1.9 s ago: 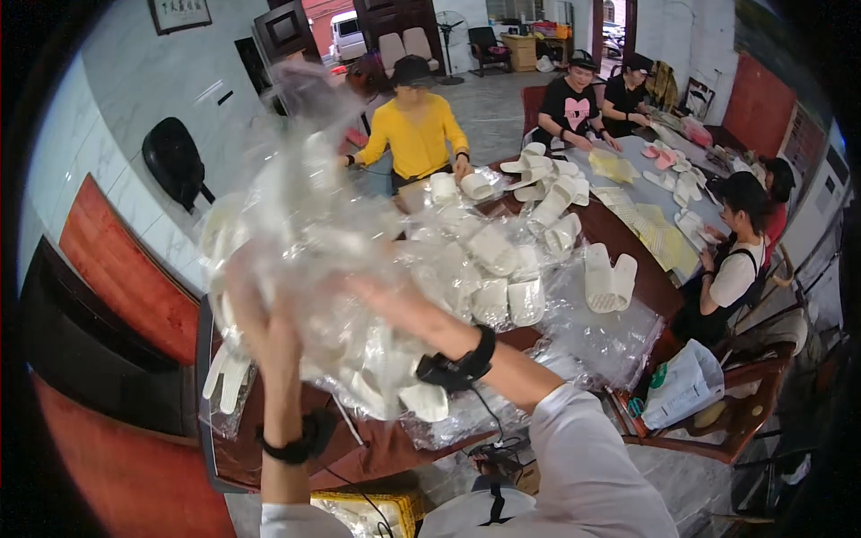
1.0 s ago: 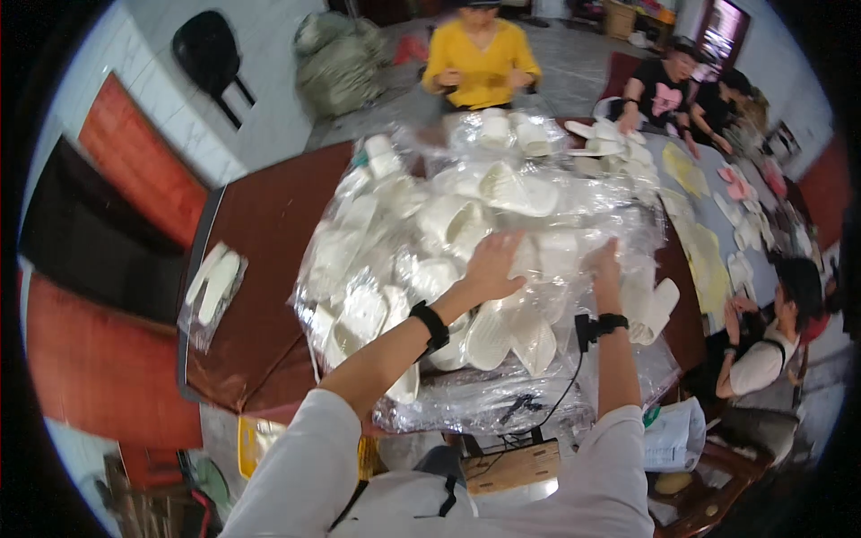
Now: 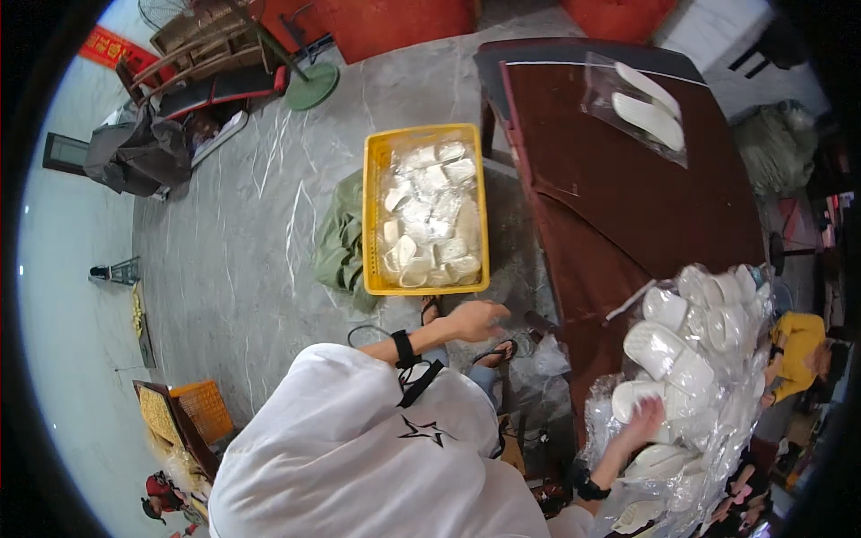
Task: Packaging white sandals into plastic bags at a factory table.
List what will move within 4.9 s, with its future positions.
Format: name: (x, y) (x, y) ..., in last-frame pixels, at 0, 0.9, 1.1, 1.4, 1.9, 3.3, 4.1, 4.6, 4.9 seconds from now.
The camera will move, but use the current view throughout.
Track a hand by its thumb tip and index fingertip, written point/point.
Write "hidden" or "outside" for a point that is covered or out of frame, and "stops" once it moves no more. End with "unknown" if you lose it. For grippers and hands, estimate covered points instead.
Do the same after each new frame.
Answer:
bundle of bagged white sandals: (428, 242) (428, 242) (427, 241) (429, 237) (420, 224) (721, 257) (693, 280) (697, 301) (692, 303)
left hand: (494, 332)/(504, 314) (426, 253)/(388, 227) (427, 254)/(401, 231) (431, 264)/(421, 252) (411, 261)/(410, 250) (694, 268)/(701, 247) (699, 255)/(710, 242) (711, 271)/(722, 251) (669, 291)/(681, 286)
right hand: (644, 404)/(650, 394) (441, 234)/(470, 218) (440, 240)/(461, 232) (437, 246)/(451, 247) (416, 238)/(423, 239) (730, 278)/(715, 297) (694, 371)/(713, 371) (543, 428)/(549, 425) (476, 452)/(481, 450)

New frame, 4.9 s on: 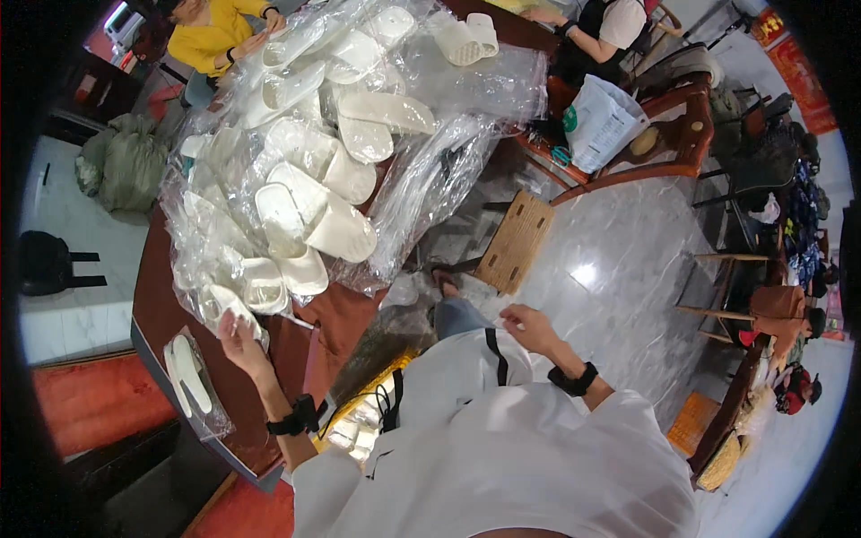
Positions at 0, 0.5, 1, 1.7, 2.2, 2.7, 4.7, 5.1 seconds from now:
left hand: (238, 324)/(227, 314) (259, 316)/(257, 306) (270, 305)/(268, 295) (287, 335)/(284, 325) (286, 348)/(280, 338) (333, 327)/(325, 324) (359, 324)/(359, 323) (413, 358)/(415, 357)
right hand: (505, 326)/(502, 318) (532, 343)/(531, 337) (515, 305)/(512, 299) (533, 351)/(531, 344) (564, 272)/(562, 267) (555, 173)/(554, 169) (671, 264)/(673, 265) (603, 186)/(598, 183)

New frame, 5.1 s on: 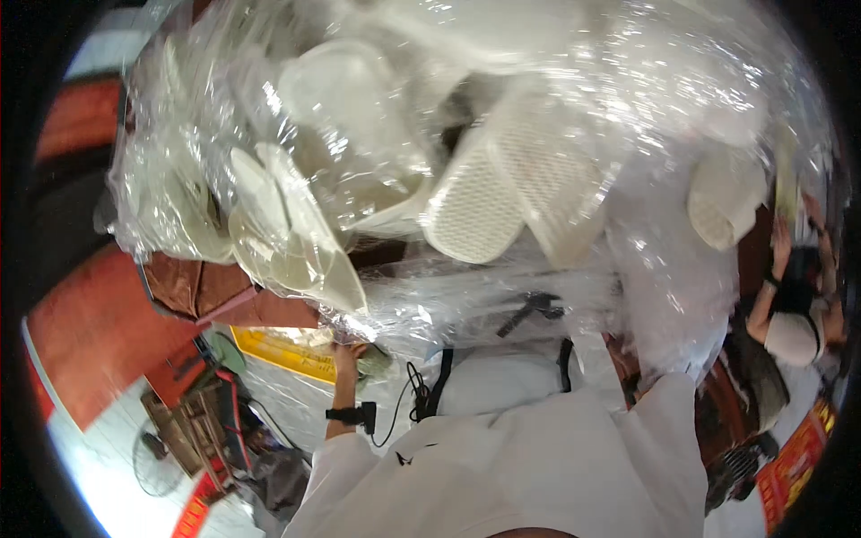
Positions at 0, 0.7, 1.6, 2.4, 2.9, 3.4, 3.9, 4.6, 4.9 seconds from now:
pair of white sandals: (727, 198) (727, 198) (727, 198) (727, 198) (727, 198) (730, 181) (743, 182) (746, 222) (743, 204)
left hand: (340, 334)/(343, 329) (434, 268)/(434, 262) (420, 251)/(424, 239) (465, 357)/(469, 338) (640, 346)/(659, 309) (693, 193)/(707, 136) (699, 170)/(704, 117) (704, 232)/(719, 192) (628, 349)/(665, 312)
right hand: (617, 366)/(619, 355) (626, 339)/(629, 328) (598, 305)/(602, 294) (654, 347)/(657, 343) (722, 270)/(731, 259) (711, 201)/(744, 175) (730, 205)/(761, 199) (738, 235)/(764, 208) (723, 208)/(755, 184)

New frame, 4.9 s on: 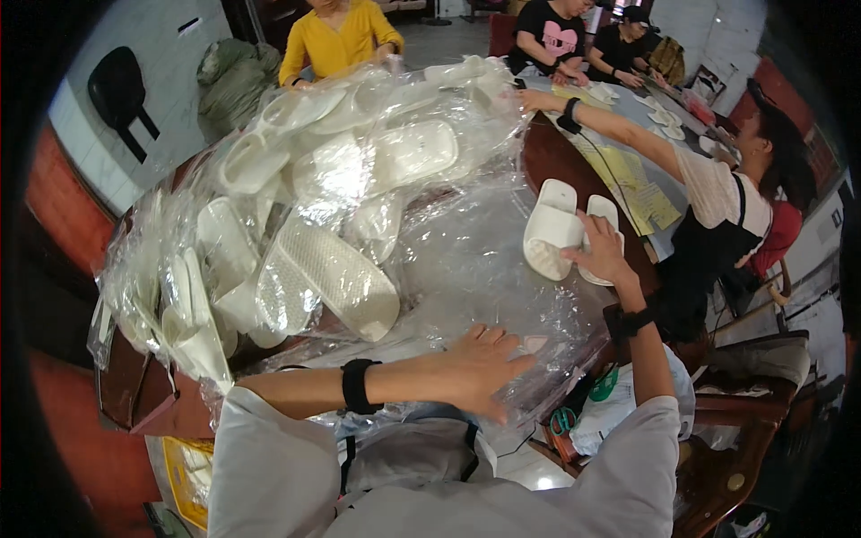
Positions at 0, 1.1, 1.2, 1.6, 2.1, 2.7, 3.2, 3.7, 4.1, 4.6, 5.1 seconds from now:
stack of clear plastic bags: (504, 296) (504, 296) (504, 296) (514, 300) (498, 299) (500, 294) (501, 288) (504, 309) (489, 361) (488, 375) (504, 397)
left hand: (502, 412)/(530, 360) (463, 401)/(508, 348) (463, 398)/(506, 346) unknown
right hand: (564, 255)/(581, 213) (592, 312)/(588, 315) (583, 312)/(587, 313) (573, 327)/(596, 320) (586, 306)/(581, 295) (548, 279)/(579, 279) (565, 289)/(570, 263) (577, 322)/(567, 311) (592, 361)/(586, 347) (589, 372)/(580, 362) (591, 371)/(587, 349)

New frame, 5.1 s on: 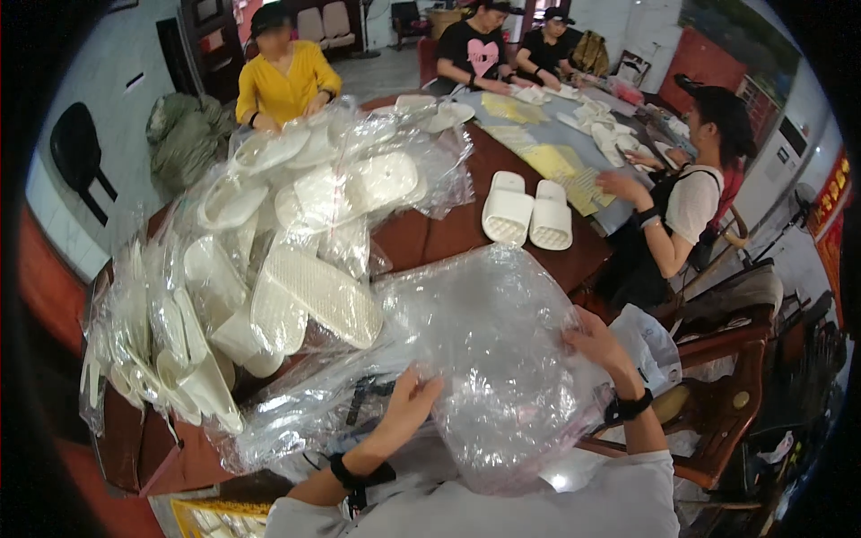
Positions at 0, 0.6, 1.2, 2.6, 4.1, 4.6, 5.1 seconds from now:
stack of clear plastic bags: (495, 356) (540, 238) (513, 226) (590, 104) hidden hidden hidden
pair of white sandals: (309, 299) (309, 299) (309, 299) (305, 295) (319, 279) (350, 361) (352, 365)
clear plastic bag: (309, 299) (309, 299) (309, 299) (305, 295) (319, 270) (360, 369) (357, 369)
left hand: (438, 381)/(437, 368) (405, 360)/(412, 348) (388, 384)/(390, 372) (283, 338)/(286, 334) (222, 280)/(211, 252) (276, 319)/(282, 328) (281, 306)/(266, 291)
right hand: (567, 334)/(558, 317) (600, 245)/(593, 239) (572, 220)/(572, 205) (356, 355)/(339, 320) (405, 221)/(410, 199) (363, 284)/(367, 282) (341, 254)/(339, 254)

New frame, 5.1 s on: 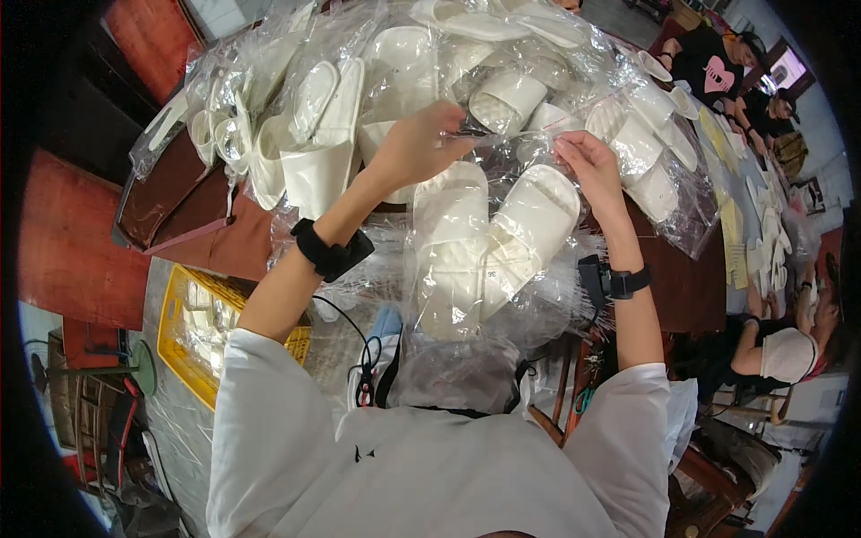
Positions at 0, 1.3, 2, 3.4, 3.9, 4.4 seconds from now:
pair of white sandals: (487, 249) (466, 239) (473, 242) (503, 268) (568, 260) (524, 230)
clear plastic bag: (490, 256) (477, 246) (480, 249) (485, 266) (356, 257) (366, 283)
left hand: (471, 145)/(459, 121) (449, 105)/(460, 124) (461, 138)/(472, 148) (442, 232)/(441, 229) (229, 190)/(234, 188) (186, 194)/(188, 176)
right hand: (561, 144)/(555, 141) (549, 314)/(541, 301) (477, 270)/(498, 224) (506, 308)/(511, 266) (562, 278)/(575, 253) (537, 232)/(535, 208)

